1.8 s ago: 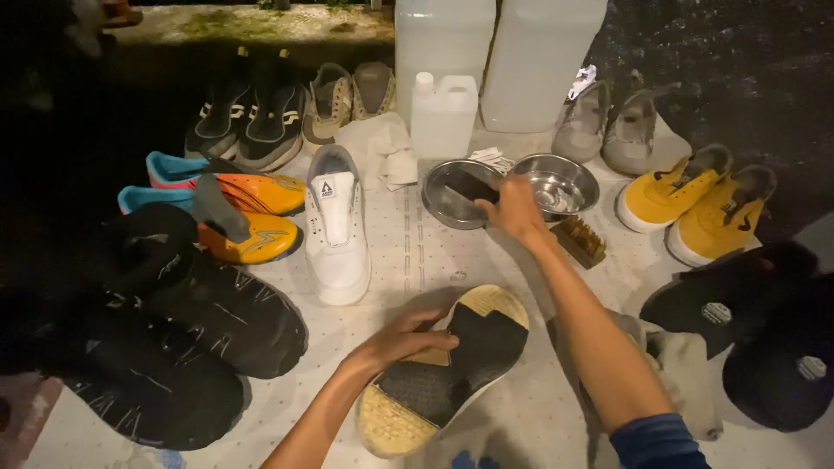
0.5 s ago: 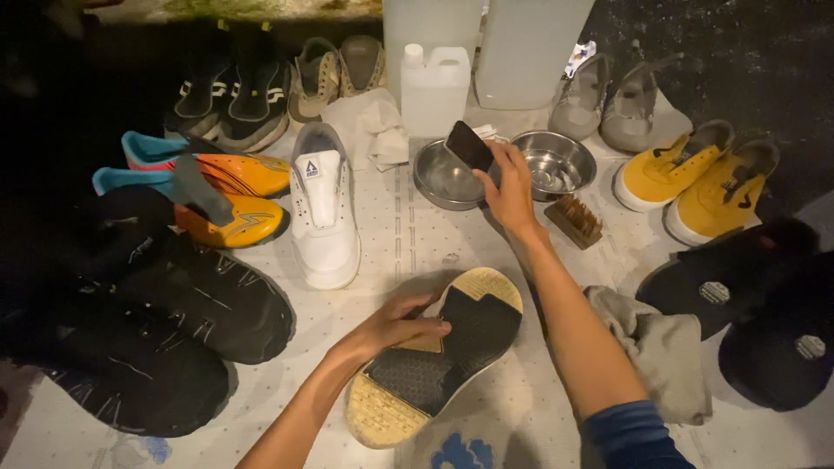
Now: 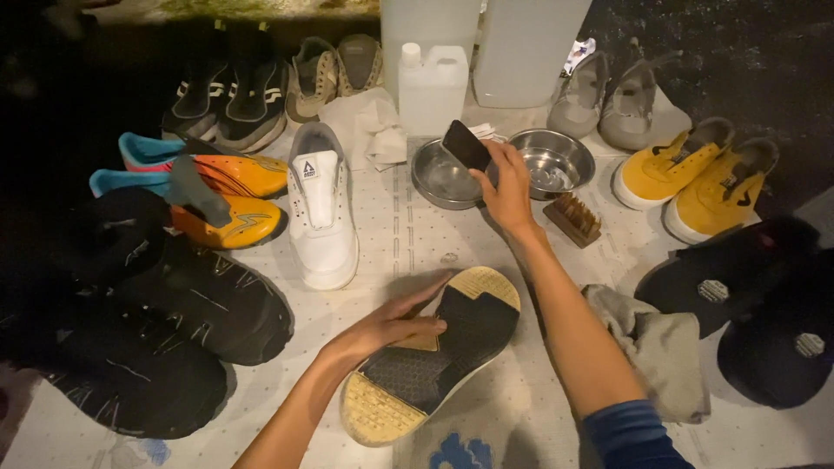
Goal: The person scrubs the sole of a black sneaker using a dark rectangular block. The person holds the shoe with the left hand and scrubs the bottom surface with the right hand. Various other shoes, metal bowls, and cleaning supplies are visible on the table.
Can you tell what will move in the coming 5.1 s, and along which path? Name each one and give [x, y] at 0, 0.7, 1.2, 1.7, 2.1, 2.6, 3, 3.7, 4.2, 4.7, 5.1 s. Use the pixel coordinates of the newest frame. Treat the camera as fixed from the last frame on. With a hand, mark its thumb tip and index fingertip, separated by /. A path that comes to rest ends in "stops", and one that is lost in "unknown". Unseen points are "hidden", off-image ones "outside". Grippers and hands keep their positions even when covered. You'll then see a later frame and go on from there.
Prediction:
left hand: [447, 331]/[449, 279] [456, 335]/[436, 253] [446, 331]/[449, 278] [454, 336]/[441, 264] [448, 333]/[432, 256] [455, 334]/[443, 267] [445, 337]/[425, 252] [443, 331]/[425, 249] [445, 332]/[426, 250] [444, 331]/[429, 251] [448, 332]/[433, 254]

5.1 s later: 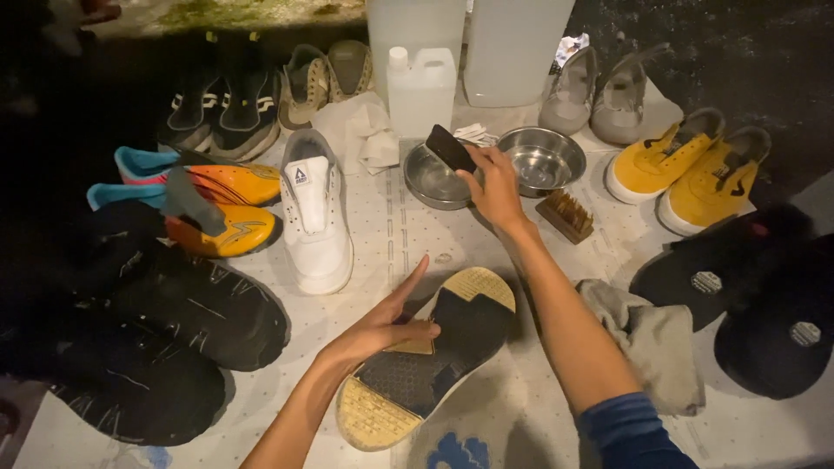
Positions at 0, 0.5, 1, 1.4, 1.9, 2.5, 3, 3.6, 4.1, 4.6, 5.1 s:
dark rectangular scrub brush: [452, 150] [452, 148] [451, 149] [450, 148] [452, 149] [451, 149] [451, 146] [458, 118] [492, 103] [539, 152] [534, 156]
left hand: [444, 333]/[428, 256] [439, 330]/[433, 261] [441, 330]/[436, 263] [440, 325]/[442, 274] [440, 333]/[429, 261] [444, 329]/[446, 276] stops
right hand: [458, 169]/[465, 146] [460, 167]/[466, 142] [459, 167]/[464, 143] [459, 166]/[464, 142] [460, 165]/[466, 142] [458, 168]/[464, 144] [459, 165]/[466, 140] [469, 144]/[477, 119] [497, 124]/[505, 99] [549, 167]/[551, 142] [548, 173]/[553, 157]

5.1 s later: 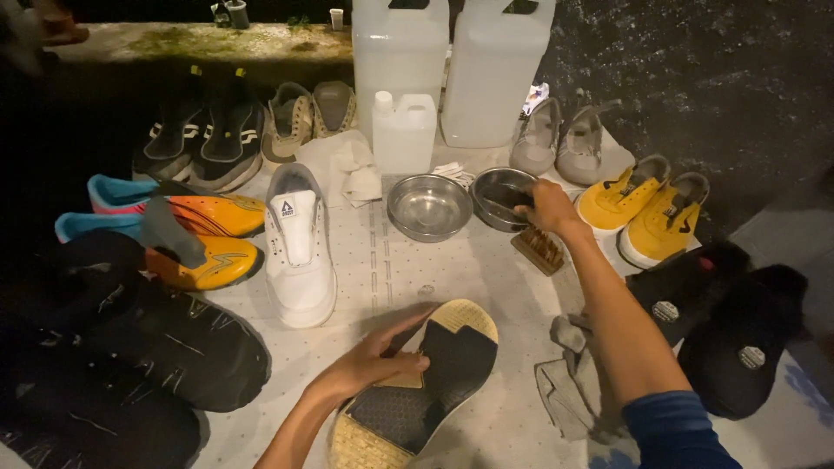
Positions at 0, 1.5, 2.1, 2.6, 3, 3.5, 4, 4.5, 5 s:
dark rectangular scrub brush: [509, 195] [524, 172] stops
right hand: [522, 211]/[527, 197] [529, 197]/[539, 164] stops

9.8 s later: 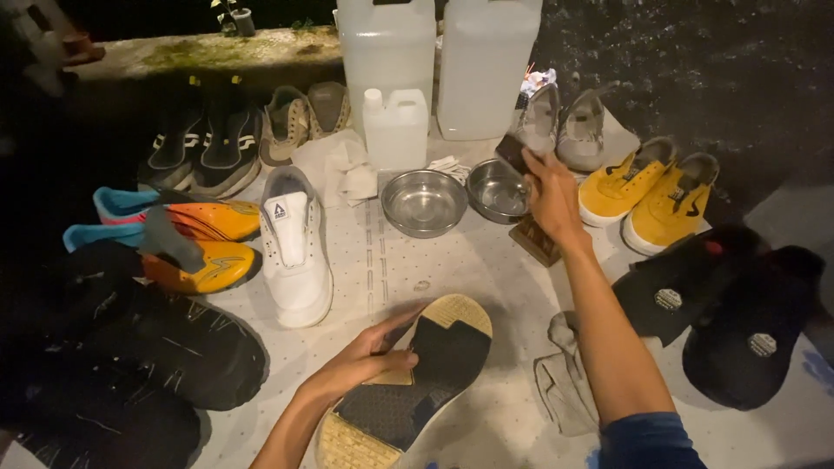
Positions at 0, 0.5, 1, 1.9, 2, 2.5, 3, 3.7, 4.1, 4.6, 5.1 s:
sneaker with black and tan sole: [405, 387] [405, 387] [407, 387] [403, 390] [405, 389] [407, 391] [407, 389] [419, 386] [425, 380] [417, 383] [418, 385]
dark rectangular scrub brush: [516, 154] [506, 161] [516, 158] [557, 124] [572, 125] [522, 146] [520, 168] [512, 138] [482, 254] [555, 110] [461, 249]
left hand: [411, 363]/[425, 317] [409, 360]/[425, 317] [411, 363]/[428, 316] [408, 365]/[426, 318] [410, 365]/[426, 318] [414, 366]/[431, 314] [414, 365]/[429, 313] [416, 360]/[426, 314] [428, 352]/[432, 305] [415, 359]/[421, 306] [419, 357]/[423, 307]
right hand: [531, 182]/[526, 151] [529, 182]/[518, 155] [537, 181]/[528, 161] [561, 151]/[569, 125] [558, 150]/[577, 129] [526, 165]/[540, 129] [527, 162]/[539, 142] [514, 160]/[518, 131] [477, 279]/[476, 230] [528, 123]/[569, 76] [454, 275]/[458, 224]

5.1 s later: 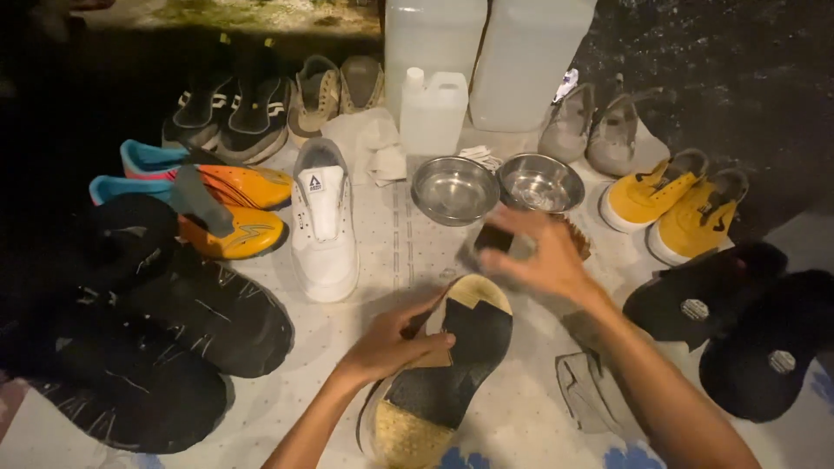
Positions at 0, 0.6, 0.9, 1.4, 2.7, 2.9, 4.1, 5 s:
dark rectangular scrub brush: [491, 241] [464, 283] [469, 282] [476, 274] [487, 270] [473, 283] [476, 280] [479, 277]
left hand: [445, 342]/[448, 295] [448, 345]/[440, 333] [450, 351]/[432, 320] [445, 350]/[443, 318] [448, 351]/[442, 322] [445, 352]/[438, 321] [440, 350]/[449, 332] [454, 348]/[451, 346]
right hand: [483, 266]/[489, 216] [460, 315]/[456, 268] [462, 311]/[461, 268] [464, 304]/[467, 260] [473, 293]/[479, 255] [462, 299]/[466, 259] [462, 308]/[463, 267] [463, 307]/[468, 258]

